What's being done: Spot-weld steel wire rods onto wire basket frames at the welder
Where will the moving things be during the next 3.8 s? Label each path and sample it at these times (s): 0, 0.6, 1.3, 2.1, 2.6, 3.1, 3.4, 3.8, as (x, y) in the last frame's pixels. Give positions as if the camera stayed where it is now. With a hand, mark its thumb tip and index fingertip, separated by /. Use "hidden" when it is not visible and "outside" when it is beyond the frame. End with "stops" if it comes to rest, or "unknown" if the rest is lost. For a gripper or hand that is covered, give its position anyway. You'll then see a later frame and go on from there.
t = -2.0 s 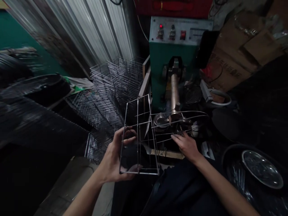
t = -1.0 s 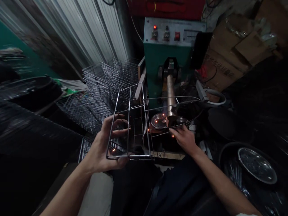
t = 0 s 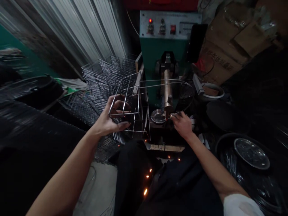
wire basket frame with arched wires: (137, 104) (109, 151) (17, 206) (123, 101) (142, 80) (151, 75) (152, 74) (149, 75)
left hand: (127, 127)/(123, 99) (98, 202)/(78, 151) outside/(20, 204) (86, 104)/(112, 96) (109, 84)/(128, 83) (137, 89)/(128, 81) (148, 86)/(130, 78) (145, 89)/(127, 82)
right hand: (174, 120)/(170, 119) (184, 157)/(182, 155) (178, 158)/(177, 157) (181, 159)/(179, 156) stops

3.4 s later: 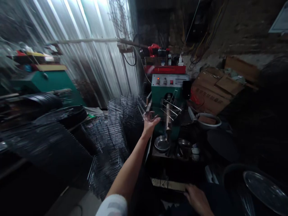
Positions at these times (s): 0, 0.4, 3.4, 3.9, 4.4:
rectangular wire basket frame: hidden hidden (167, 163) (161, 165) (161, 159)
left hand: (156, 114)/(145, 109) (154, 116)/(143, 112) (168, 191)/(161, 164) (162, 187)/(156, 163) (162, 185)/(155, 160)

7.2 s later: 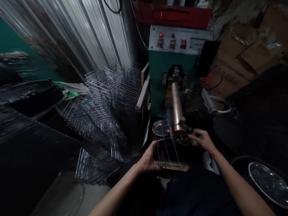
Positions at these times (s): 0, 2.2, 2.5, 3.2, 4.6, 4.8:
rectangular wire basket frame: (166, 147) (166, 159) (164, 158) (168, 155) (156, 185) (157, 186)
curved steel wire rod: (181, 138) (216, 148) (183, 148) (183, 143) (175, 168) (177, 173)
left hand: (160, 167)/(159, 141) (160, 184)/(157, 153) (160, 184)/(157, 154) (164, 179)/(159, 150) outside/(151, 158) outside/(149, 162)
right hand: (188, 135)/(195, 139) (234, 149)/(241, 148) (200, 139)/(206, 144) (197, 136)/(202, 142) (195, 173)/(190, 168) (194, 171)/(190, 168)

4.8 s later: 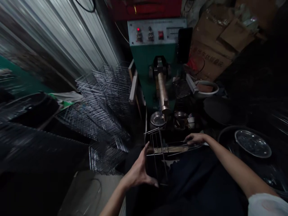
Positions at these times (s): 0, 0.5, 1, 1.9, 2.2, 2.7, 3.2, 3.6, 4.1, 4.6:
rectangular wire basket frame: (156, 156) (161, 160) (163, 163) (163, 135) (163, 133) (163, 131) (163, 131) (162, 129) (161, 127) (162, 126)
curved steel wire rod: (175, 149) (182, 153) (180, 153) (176, 127) (175, 125) (175, 123) (176, 123) (174, 123) (172, 119) (175, 119)
left hand: (158, 187)/(147, 141) (160, 196)/(149, 149) (164, 194)/(153, 155) (164, 154)/(156, 134) (163, 151)/(156, 131) (163, 150)/(155, 129) (163, 149)/(156, 128) (162, 148)/(155, 129) (161, 143)/(154, 124) (161, 142)/(154, 124)
right hand: (187, 144)/(186, 143) (188, 144)/(190, 144) (190, 146)/(190, 146) (182, 119)/(186, 122) (180, 118)/(185, 120) (179, 117)/(184, 119) (182, 118)/(184, 117) (176, 120)/(179, 121) (174, 116)/(178, 118) (180, 114)/(181, 115)

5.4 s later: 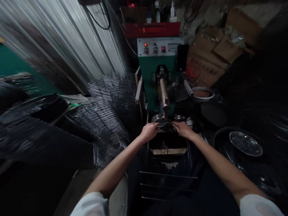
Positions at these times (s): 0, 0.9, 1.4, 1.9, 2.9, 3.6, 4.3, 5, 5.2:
rectangular wire basket frame: (168, 177) (178, 173) (178, 172) (180, 173) (165, 169) (166, 144) (158, 138) (152, 135) (150, 135)
curved steel wire rod: (166, 124) (167, 121) (166, 121) (166, 121) (183, 121) (186, 133) (175, 129) (166, 127) (163, 127)
short steel rod: hidden hidden hidden hidden hidden hidden (205, 121) (170, 123) (168, 123)
left hand: (158, 128)/(159, 125) (157, 123)/(158, 126) (157, 122)/(157, 125) (157, 122)/(158, 125) (156, 183)/(158, 169) (167, 163)/(157, 141) (158, 154)/(151, 136) (151, 151)/(146, 134) (150, 151)/(144, 134)
right hand: (174, 126)/(169, 126) (174, 122)/(174, 124) (174, 122)/(174, 123) (174, 122)/(173, 123) (206, 136)/(201, 135) (239, 145)/(240, 146) (205, 120)/(206, 119) (176, 126)/(168, 125) (172, 125)/(166, 124)

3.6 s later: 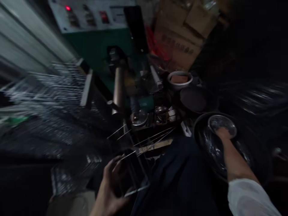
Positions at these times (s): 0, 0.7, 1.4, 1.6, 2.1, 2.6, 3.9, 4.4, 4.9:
rectangular wire basket frame: (130, 162) (121, 153) (113, 151) (111, 152) (109, 147) (109, 147) hidden hidden (105, 150)
curved steel wire rod: (158, 137) (144, 135) (131, 136) (129, 137) (127, 134) (127, 134) hidden hidden (146, 119)
short steel rod: hidden (179, 118) (136, 130) (131, 132) (129, 130) (132, 127) hidden hidden hidden
left hand: (130, 191)/(117, 161) (122, 177)/(112, 154) (113, 175)/(103, 153) (112, 174)/(101, 153) (111, 169)/(100, 150) (110, 168)/(99, 150) unknown
right hand: (215, 130)/(217, 131) (178, 116)/(180, 114) (143, 132)/(134, 133) (138, 133)/(128, 134) (136, 130)/(126, 132) (133, 129)/(130, 129) (213, 127)/(216, 127) (213, 128)/(216, 128) (180, 129)/(177, 126)

